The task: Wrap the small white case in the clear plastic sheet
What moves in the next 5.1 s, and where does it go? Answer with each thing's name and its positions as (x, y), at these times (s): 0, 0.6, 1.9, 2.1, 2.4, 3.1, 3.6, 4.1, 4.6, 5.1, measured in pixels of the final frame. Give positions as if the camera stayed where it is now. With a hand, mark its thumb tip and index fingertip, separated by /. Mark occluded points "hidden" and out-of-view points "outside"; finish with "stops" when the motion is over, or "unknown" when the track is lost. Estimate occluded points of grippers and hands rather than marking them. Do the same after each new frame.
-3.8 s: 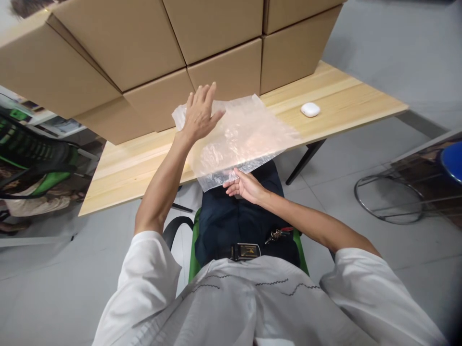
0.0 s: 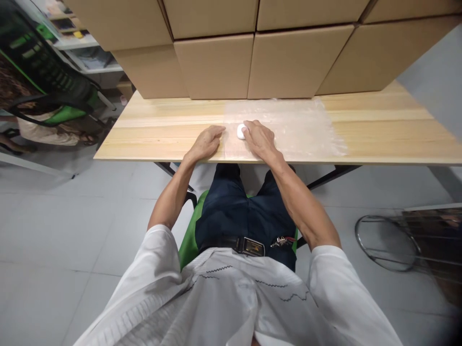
clear plastic sheet: (282, 128) (282, 127) (292, 127) (293, 127) (293, 128) (292, 128) (292, 129) (292, 127) (284, 124) (273, 123)
small white case: (243, 131) (242, 136) (251, 138) (251, 137) (248, 136) (247, 139) (247, 139) (250, 142) (258, 149) (256, 152)
left hand: (216, 141)/(227, 129) (220, 142)/(228, 140) (252, 128)/(251, 128) (252, 131)/(253, 125) (251, 139)/(256, 118) (253, 151)/(259, 121) (240, 139)/(246, 136) (240, 147)/(253, 139) (249, 154)/(255, 146) (251, 158)/(253, 149)
right hand: (244, 128)/(240, 128) (242, 134)/(237, 128) (247, 133)/(241, 133) (249, 129)/(242, 123) (249, 128)/(245, 120) (247, 139)/(240, 135) (248, 138)/(241, 131) (255, 142)/(250, 129) (278, 143)/(269, 141) (267, 147)/(259, 143)

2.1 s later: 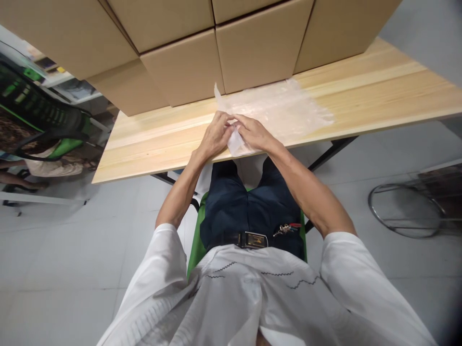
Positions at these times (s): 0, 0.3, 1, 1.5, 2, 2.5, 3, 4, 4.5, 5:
clear plastic sheet: (272, 114) (273, 115) (271, 115) (272, 116) (271, 114) (263, 113) (251, 115) (239, 124) (227, 84) (227, 97)
small white case: (234, 133) (231, 132) (231, 135) (231, 136) (235, 138) (244, 143) (241, 147) (251, 148) (256, 134) (253, 132)
left hand: (234, 127)/(235, 120) (234, 135)/(236, 113) (237, 147)/(240, 115) (224, 137)/(231, 132) (227, 144)/(238, 134) (237, 150)/(241, 140) (238, 153)/(240, 144) (248, 157)/(249, 146) (257, 141)/(257, 132) (254, 141)/(250, 129)
right hand: (231, 125)/(224, 120) (231, 124)/(226, 117) (232, 135)/(225, 132) (233, 134)/(225, 129) (239, 136)/(233, 125) (262, 134)/(254, 133) (252, 140)/(245, 137) (252, 94)/(251, 100) (261, 77)/(252, 57) (258, 133)/(247, 126)

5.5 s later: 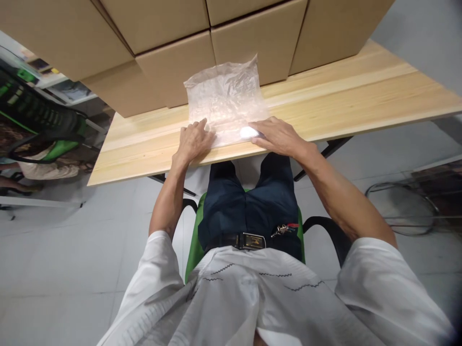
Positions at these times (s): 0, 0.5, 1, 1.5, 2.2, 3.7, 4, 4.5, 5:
left hand: (213, 131)/(209, 124) (202, 139)/(203, 135) (198, 145)/(202, 137) (195, 149)/(202, 139) (198, 135)/(192, 119) (251, 138)/(246, 133) (252, 138)/(247, 132) (252, 140)/(246, 134) (250, 142)/(244, 136)
right hand: (251, 139)/(245, 126) (251, 141)/(246, 127) (253, 141)/(246, 127) (252, 141)/(244, 129) (250, 140)/(244, 129) (263, 133)/(253, 130) (261, 133)/(251, 126) (260, 135)/(251, 136) (256, 136)/(249, 131)

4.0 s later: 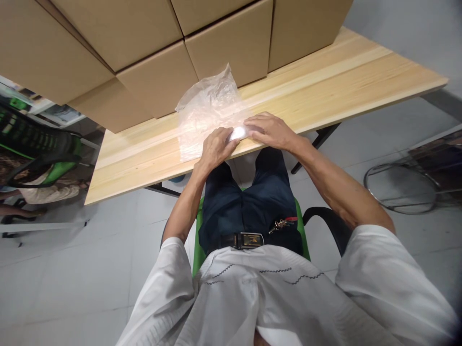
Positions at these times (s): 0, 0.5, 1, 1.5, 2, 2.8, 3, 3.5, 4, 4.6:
left hand: (240, 138)/(234, 133) (240, 140)/(235, 135) (239, 142)/(232, 137) (239, 142)/(235, 136) (238, 139)/(235, 139) (233, 141)/(232, 142) (231, 138)/(233, 134) (227, 130)/(228, 135) (225, 128)/(228, 130) (222, 130)/(226, 133)
right hand: (247, 132)/(238, 126) (247, 134)/(239, 136) (243, 136)/(237, 132) (241, 141)/(228, 137) (239, 140)/(232, 135) (242, 136)/(235, 131) (241, 134)/(235, 128) (241, 126)/(235, 126) (238, 123)/(233, 123) (239, 125)/(230, 122)

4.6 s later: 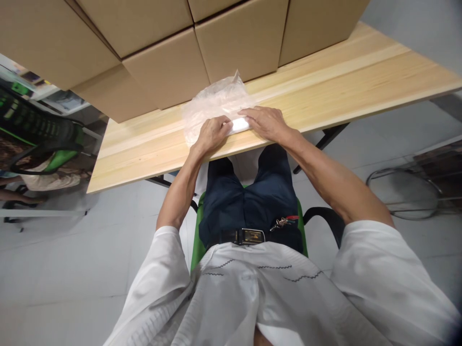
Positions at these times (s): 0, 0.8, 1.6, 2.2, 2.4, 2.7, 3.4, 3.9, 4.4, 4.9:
clear plastic sheet: (219, 107) (219, 110) (218, 116) (218, 116) (218, 116) (220, 117) (217, 115) stops
left hand: (228, 125)/(231, 128) (224, 135)/(224, 130) (193, 138)/(188, 139) (185, 142)/(187, 138) (185, 149)/(189, 136) (192, 145)/(195, 137) (191, 134)/(182, 135) (185, 143)/(186, 138) (240, 135)/(233, 115) (238, 147)/(225, 129)
right hand: (246, 120)/(236, 117) (239, 132)/(237, 124) (241, 133)/(239, 124) (242, 132)/(239, 123) (242, 133)/(240, 123) (242, 133)/(239, 123) (241, 133)/(239, 123) (240, 132)/(238, 124) (241, 132)/(238, 124) (238, 132)/(237, 125)

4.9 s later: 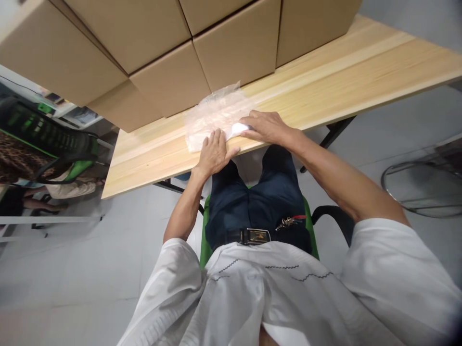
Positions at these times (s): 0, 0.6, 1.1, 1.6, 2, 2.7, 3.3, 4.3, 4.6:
left hand: (241, 148)/(227, 131) (220, 145)/(213, 136) (251, 127)/(246, 125) (244, 130)/(243, 128) (245, 130)/(243, 129) (248, 128)/(243, 131) (244, 133)/(240, 134) (234, 118)/(231, 130) (230, 120)/(230, 129)
right hand: (239, 134)/(239, 127) (241, 134)/(240, 127) (247, 130)/(240, 125) (255, 117)/(250, 115) (259, 114)/(252, 114) (251, 135)/(239, 128) (243, 133)/(241, 130) (252, 111)/(256, 112) (239, 133)/(232, 127)

